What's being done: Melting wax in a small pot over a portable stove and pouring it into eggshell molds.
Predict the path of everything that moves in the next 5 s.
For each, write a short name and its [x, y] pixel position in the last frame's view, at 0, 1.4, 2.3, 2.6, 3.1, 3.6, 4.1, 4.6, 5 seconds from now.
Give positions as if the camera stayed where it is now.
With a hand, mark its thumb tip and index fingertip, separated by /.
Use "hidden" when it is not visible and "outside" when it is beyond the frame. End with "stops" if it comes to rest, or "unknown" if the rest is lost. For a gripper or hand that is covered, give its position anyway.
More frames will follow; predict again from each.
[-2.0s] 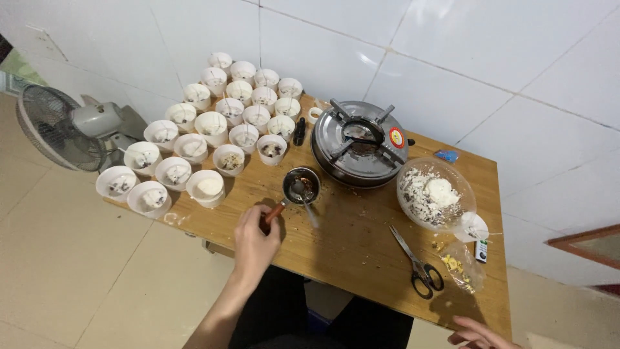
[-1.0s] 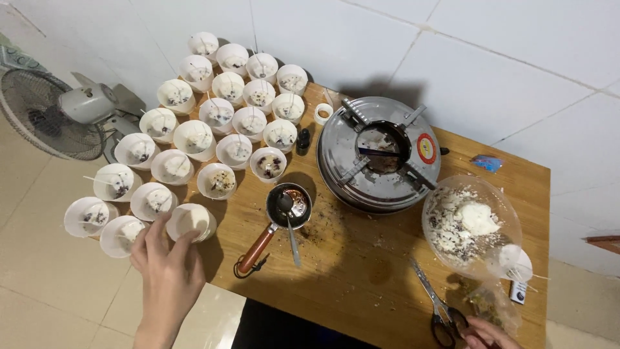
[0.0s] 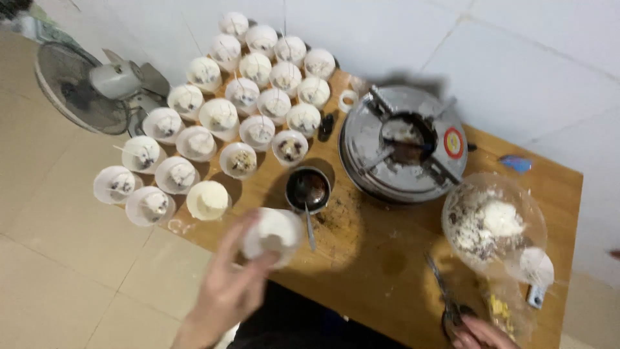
white plastic cup: [272, 238] [399, 265] [402, 264] [402, 264] [403, 264] [397, 267] stops
thin white candle wick: hidden [545, 287] [548, 274] [536, 291] [401, 263] hidden hidden hidden hidden
left hand: [268, 257]/[275, 252] [398, 286]/[396, 246] [400, 297]/[391, 244] [407, 291]/[397, 260] [406, 287]/[407, 256] [398, 279]/[403, 251] stops
right hand: [462, 345]/[463, 320] [543, 293]/[563, 289] [570, 282]/[569, 280] [554, 304]/[555, 301] [403, 265]/[403, 258] [397, 264]/[397, 256] [387, 260]/[390, 258] [396, 266]/[393, 259] [389, 261]/[388, 260]

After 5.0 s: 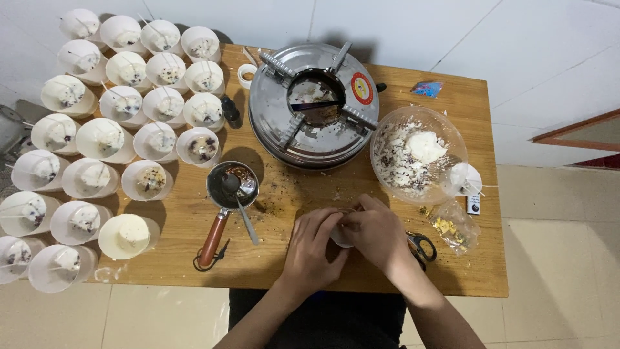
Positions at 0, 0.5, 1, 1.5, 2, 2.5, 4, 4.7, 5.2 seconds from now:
left hand: [347, 243]/[341, 215] [346, 244]/[342, 214] [345, 244]/[342, 215] [345, 244]/[343, 215] [345, 243]/[342, 215] [345, 243]/[343, 214] [345, 244]/[341, 215] [269, 281]/[271, 281] [221, 234]/[217, 231]
right hand: [340, 226]/[340, 226] [348, 227]/[340, 221] [343, 227]/[340, 222] [347, 225]/[339, 217] [342, 229]/[339, 223] [341, 229]/[337, 222] [346, 227]/[341, 221] [356, 252]/[366, 208] [338, 246]/[352, 204]

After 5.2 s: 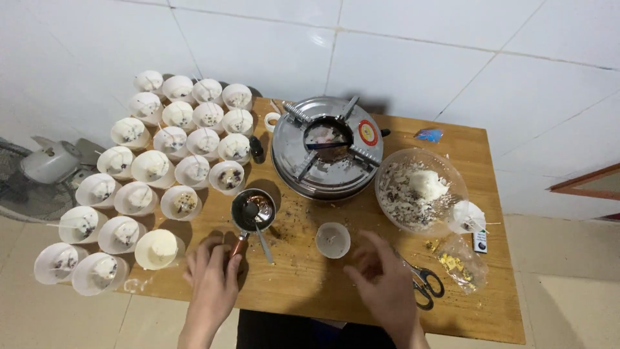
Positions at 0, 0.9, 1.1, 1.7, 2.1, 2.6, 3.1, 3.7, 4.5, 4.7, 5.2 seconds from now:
small metal pot with wooden handle: [253, 211] [309, 228] [313, 224] [324, 214] [333, 210] [340, 210] [343, 212] [343, 219] [333, 225] [330, 224] [328, 223]
metal spoon: [260, 232] [338, 237] [345, 227] [362, 227] [370, 226] [378, 224] [381, 227] [380, 234] [373, 236] stops
left hand: [238, 257]/[235, 255] [287, 280]/[287, 284] [289, 277]/[288, 278] [297, 265]/[295, 265] [304, 261]/[303, 259] [305, 261]/[305, 261] [309, 263]/[303, 269] [306, 270]/[303, 271] [295, 275]/[288, 285] stops
right hand: [345, 273]/[358, 232] [345, 246]/[333, 232] [363, 241]/[353, 235] [381, 241]/[370, 238] [391, 240]/[382, 237] [401, 241]/[390, 237] [404, 244]/[393, 241] [405, 249]/[394, 248] [399, 255]/[387, 253] stops

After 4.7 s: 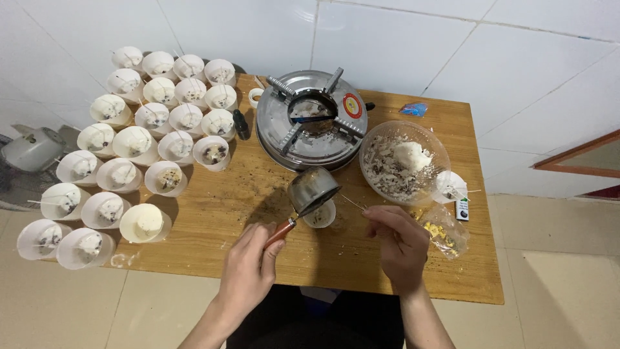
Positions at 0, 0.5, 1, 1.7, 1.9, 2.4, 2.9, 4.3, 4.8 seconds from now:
metal spoon: [353, 202] [352, 201] [346, 203] [348, 212] [350, 215] [351, 218] [326, 237] [339, 233] [336, 237]
left hand: [277, 239]/[272, 248] [277, 237]/[271, 247] [278, 238]/[276, 242] [279, 238]/[273, 248] [278, 240]/[276, 245] [282, 240]/[280, 245] [281, 242]/[276, 251] [283, 235]/[280, 245] [288, 236]/[286, 234]
right hand: [382, 218]/[366, 217] [378, 217]/[365, 217] [367, 209]/[357, 209] [374, 220]/[365, 223] [377, 223]/[368, 225] [376, 227]/[367, 228] [337, 260]/[333, 255] [365, 256]/[350, 254] [361, 256]/[346, 256]

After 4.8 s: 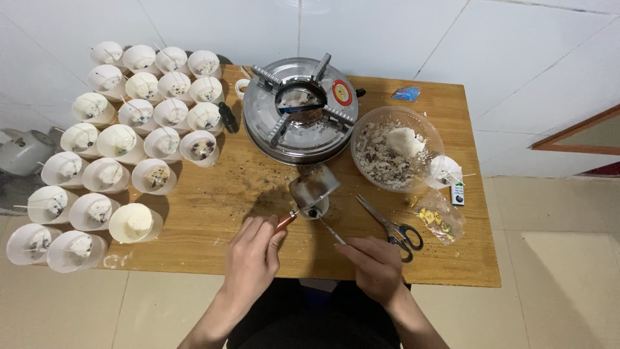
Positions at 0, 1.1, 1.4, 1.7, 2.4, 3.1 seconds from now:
small metal pot with wooden handle: [314, 187] [318, 193] [318, 191] [310, 188] [300, 182] [296, 181]
metal spoon: [328, 228] [343, 231] [339, 226] [347, 221] [324, 205] [332, 202]
left hand: [280, 229]/[278, 227] [279, 232]/[279, 230] [279, 234]/[279, 230] [276, 235]/[274, 232] [268, 235]/[265, 237] [266, 235]/[264, 233]
right hand: [354, 247]/[339, 247] [363, 244]/[349, 247] [364, 242]/[346, 245] [369, 234]/[360, 230] [336, 219]/[327, 215] [346, 213]/[336, 211]

